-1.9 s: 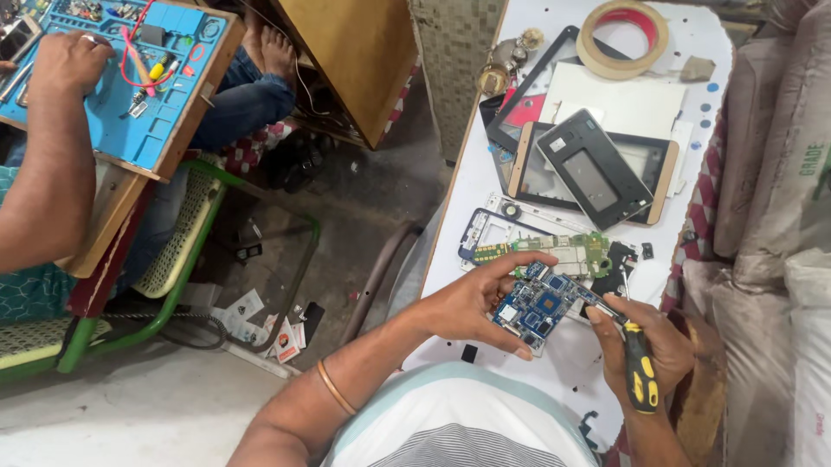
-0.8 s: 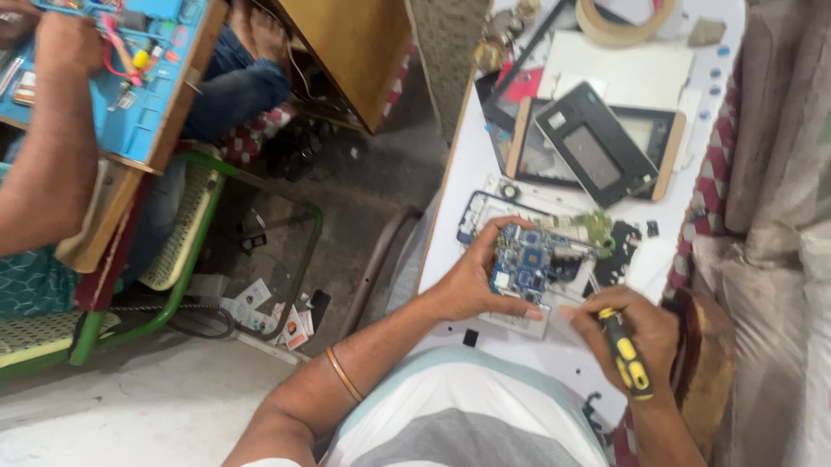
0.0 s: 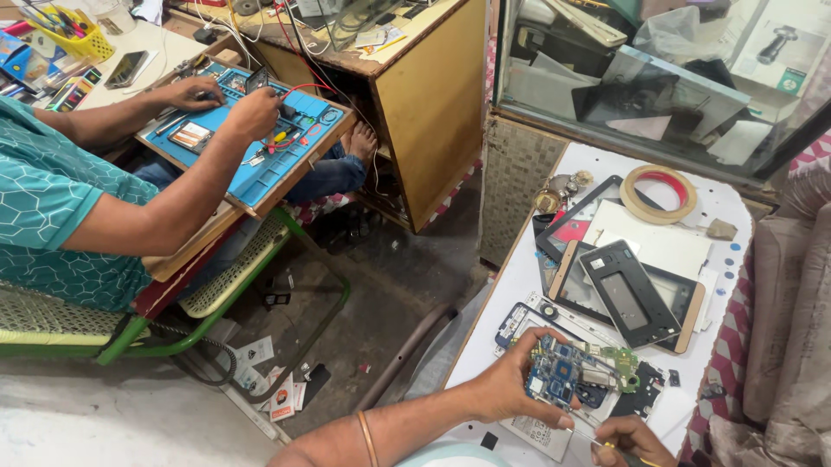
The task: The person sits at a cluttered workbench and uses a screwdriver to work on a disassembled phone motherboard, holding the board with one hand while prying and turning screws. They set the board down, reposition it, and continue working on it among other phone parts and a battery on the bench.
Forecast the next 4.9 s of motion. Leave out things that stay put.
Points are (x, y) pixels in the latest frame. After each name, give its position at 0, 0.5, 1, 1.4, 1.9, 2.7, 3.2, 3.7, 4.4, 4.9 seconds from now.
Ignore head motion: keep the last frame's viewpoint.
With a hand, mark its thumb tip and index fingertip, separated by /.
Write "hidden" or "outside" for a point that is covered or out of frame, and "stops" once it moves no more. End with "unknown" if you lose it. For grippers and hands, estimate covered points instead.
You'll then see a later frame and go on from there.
blue phone motherboard: (557, 372) (550, 369) (578, 421) (576, 418) (575, 422) (571, 397) (570, 400) (568, 399) stops
black and yellow screwdriver: (621, 454) outside outside outside outside outside outside outside outside outside
left hand: (564, 424)/(565, 343) (559, 428)/(557, 340) outside/(593, 384) outside/(590, 378) outside/(589, 384) (576, 452)/(586, 363) (571, 458)/(585, 369) (568, 459)/(582, 366) (558, 459)/(583, 371) (559, 460)/(586, 377)
right hand: (594, 435)/(598, 416) (655, 466)/(657, 449) (605, 454)/(630, 441) (593, 454)/(612, 443) (604, 447)/(621, 436) (611, 463)/(619, 452) (607, 465)/(609, 451) outside/(612, 454) (593, 458)/(612, 445) (603, 461)/(618, 447)

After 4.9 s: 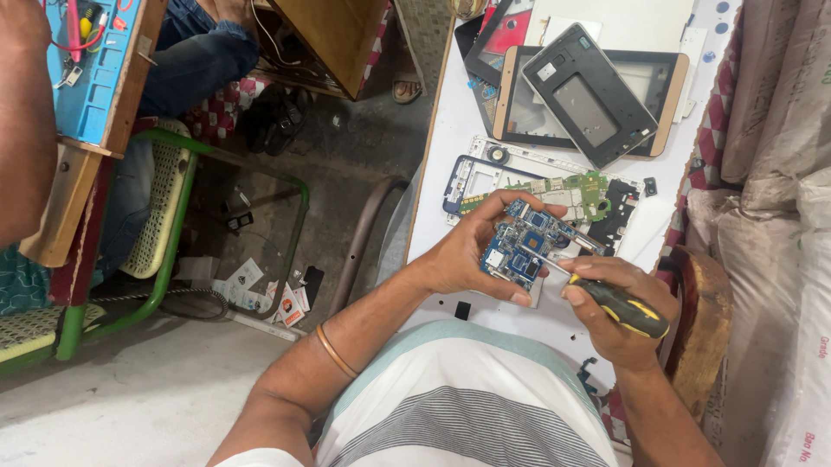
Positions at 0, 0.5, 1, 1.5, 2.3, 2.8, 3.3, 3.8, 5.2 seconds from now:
blue phone motherboard: (522, 245) (520, 251) (515, 252) (514, 250) (526, 255) (528, 233) (524, 222) (521, 207) (573, 220)
black and yellow screwdriver: (606, 300) (612, 296) (619, 288) (619, 285) (631, 282) (597, 306) (613, 297) (633, 283) (635, 264)
left hand: (524, 301)/(543, 210) (508, 297)/(555, 215) (483, 268)/(551, 223) (488, 273)/(550, 219) (513, 318)/(549, 217) (530, 294)/(542, 197) (528, 280)/(528, 189) (533, 265)/(518, 167) (529, 241)/(543, 188)
right hand: (570, 286)/(584, 268) (574, 278)/(593, 262) (583, 280)/(598, 260) (583, 276)/(599, 258) (598, 270)/(612, 254) (560, 298)/(568, 283) (575, 286)/(580, 276) (606, 279)/(611, 260) (590, 249)/(614, 230)

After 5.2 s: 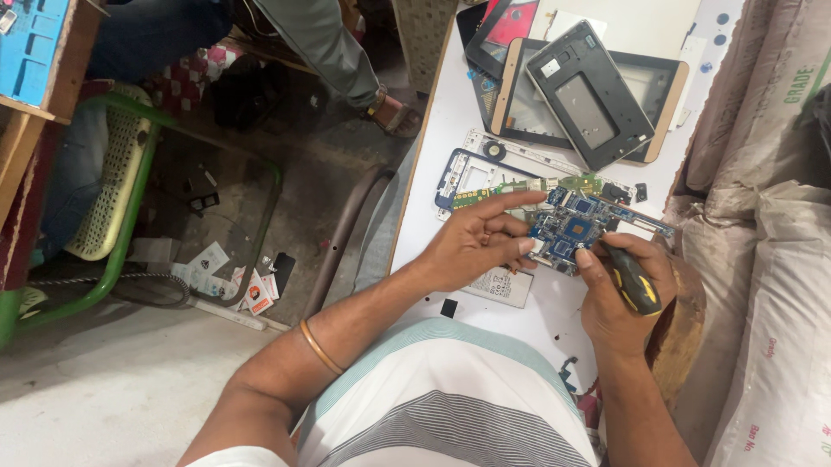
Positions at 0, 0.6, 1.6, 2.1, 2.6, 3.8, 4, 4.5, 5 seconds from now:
blue phone motherboard: (570, 228) (566, 230) (566, 222) (559, 229) (554, 232) (553, 235) (552, 236) stops
left hand: (526, 247)/(542, 194) (521, 241)/(538, 210) (523, 222)/(536, 211) (520, 210)/(533, 200) (520, 213)/(530, 206) (517, 211)/(531, 214) (516, 213)/(528, 215) (516, 214)/(530, 218) (516, 218)/(531, 222)
right hand: (584, 258)/(609, 240) (584, 259)/(610, 241) (584, 256)/(604, 234) (577, 262)/(596, 240) stops

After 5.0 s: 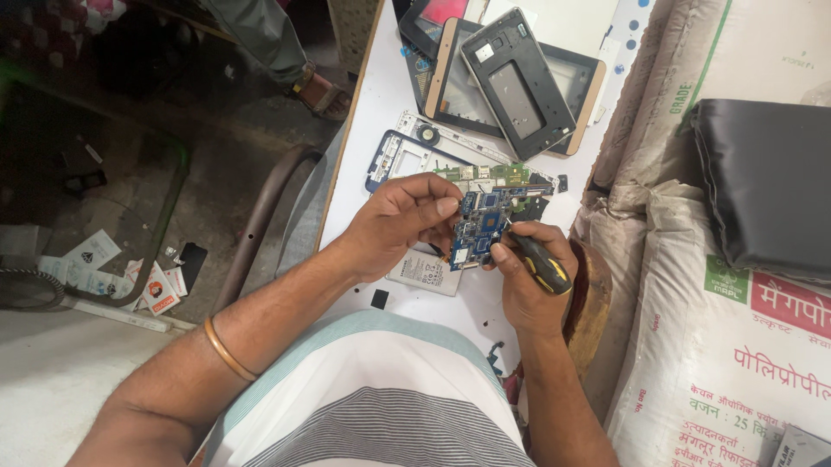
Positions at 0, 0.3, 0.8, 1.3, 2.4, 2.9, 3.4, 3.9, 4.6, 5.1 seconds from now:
blue phone motherboard: (483, 226) (481, 224) (480, 225) (495, 217) (496, 217) (495, 217) (502, 215) (502, 216) (495, 220) (494, 218)
black and yellow screwdriver: (539, 259) (537, 259) (538, 259) (550, 254) (549, 256) (550, 257) (554, 257) (556, 259) (550, 261) (548, 261)
left hand: (445, 202)/(460, 206) (447, 200)/(460, 206) (447, 198)/(458, 204) (455, 231)/(472, 234) (458, 233)/(465, 237) (456, 232)/(463, 234) (455, 239)/(464, 239) (455, 241)/(464, 241) (453, 233)/(462, 237) (453, 234)/(462, 236)
right hand: (498, 252)/(515, 229) (498, 251)/(515, 228) (499, 252)/(516, 227) (513, 246)/(532, 223) (513, 246)/(533, 225) (513, 246)/(533, 225) (518, 244)/(538, 223) (518, 245)/(540, 224) (513, 248)/(534, 227) (511, 248)/(532, 229)

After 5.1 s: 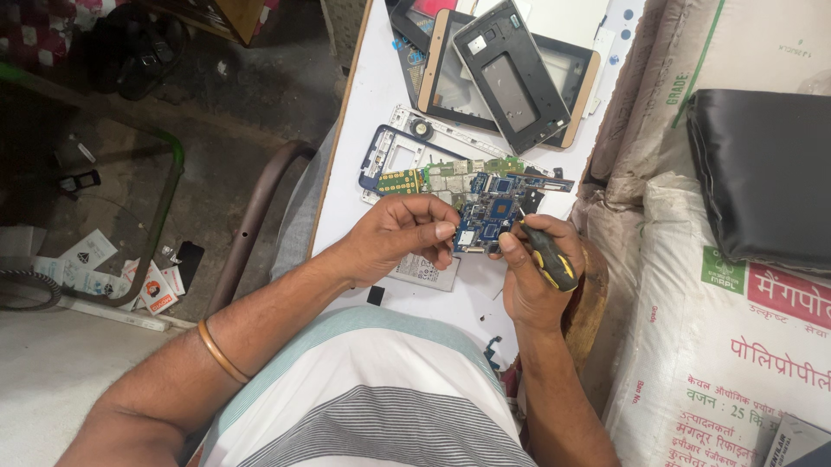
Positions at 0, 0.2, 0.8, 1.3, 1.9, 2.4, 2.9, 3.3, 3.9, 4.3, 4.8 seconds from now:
blue phone motherboard: (490, 211) (489, 212) (482, 202) (515, 169) (539, 192) (574, 201) (542, 217) (553, 234) (469, 252) (444, 274) (412, 260)
black and yellow screwdriver: (545, 253) (544, 254) (534, 250) (567, 219) (571, 249) (606, 250) (575, 272) (577, 291) (531, 312) (518, 326) (524, 381)
left hand: (448, 228)/(457, 230) (448, 223)/(458, 226) (427, 184)/(440, 168) (342, 114)/(313, 63) (299, 86)/(316, 60) (339, 128)/(354, 103) (313, 132)/(329, 108) (306, 172)/(307, 141) (420, 337)/(419, 197) (419, 341)/(421, 214) (414, 320)/(397, 202)
right hand: (508, 241)/(528, 221) (506, 241)/(527, 221) (497, 235)/(515, 217) (522, 193)/(541, 173) (543, 214)/(574, 189) (579, 220)/(601, 198) (545, 242)/(568, 226) (551, 261)/(578, 245) (484, 293)/(514, 268) (466, 308)/(490, 280) (519, 405)/(503, 323)

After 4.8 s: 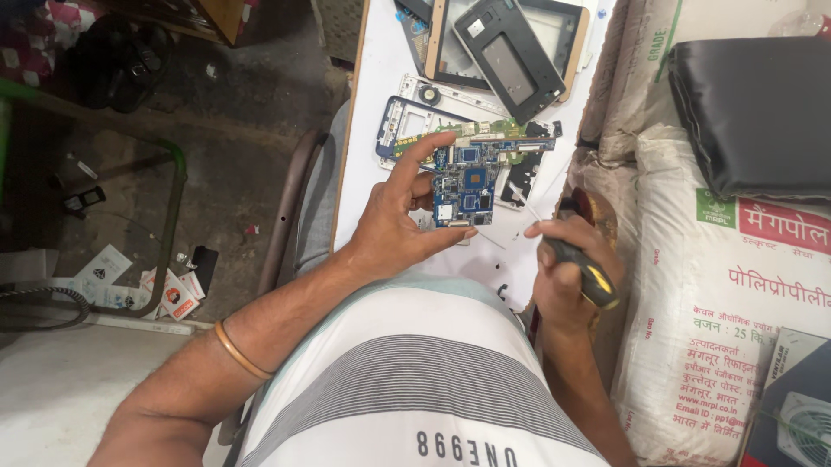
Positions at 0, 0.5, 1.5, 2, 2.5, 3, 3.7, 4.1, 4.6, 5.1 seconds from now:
blue phone motherboard: (466, 183) (470, 190) (467, 184) (465, 181) (473, 189) (470, 186) (465, 179) (461, 174) (465, 178) (485, 193)
black and yellow screwdriver: (571, 259) (526, 244) (545, 254) (565, 251) (538, 241) (528, 244) (537, 250) (555, 245) (550, 223) (542, 231)
left hand: (471, 235)/(451, 134) (473, 241)/(458, 137) (467, 234)/(451, 136) (467, 232)/(444, 132) (472, 240)/(459, 140) (470, 239)/(457, 135) (467, 228)/(448, 125) (464, 225)/(441, 124) (467, 236)/(445, 126) (456, 218)/(455, 145)
right hand: (571, 273)/(547, 223) (500, 232)/(517, 207) (517, 244)/(516, 233) (545, 243)/(543, 232) (510, 231)/(527, 206) (498, 232)/(511, 212) (507, 246)/(512, 227) (523, 235)/(527, 224) (528, 221)/(539, 193) (506, 225)/(527, 197)

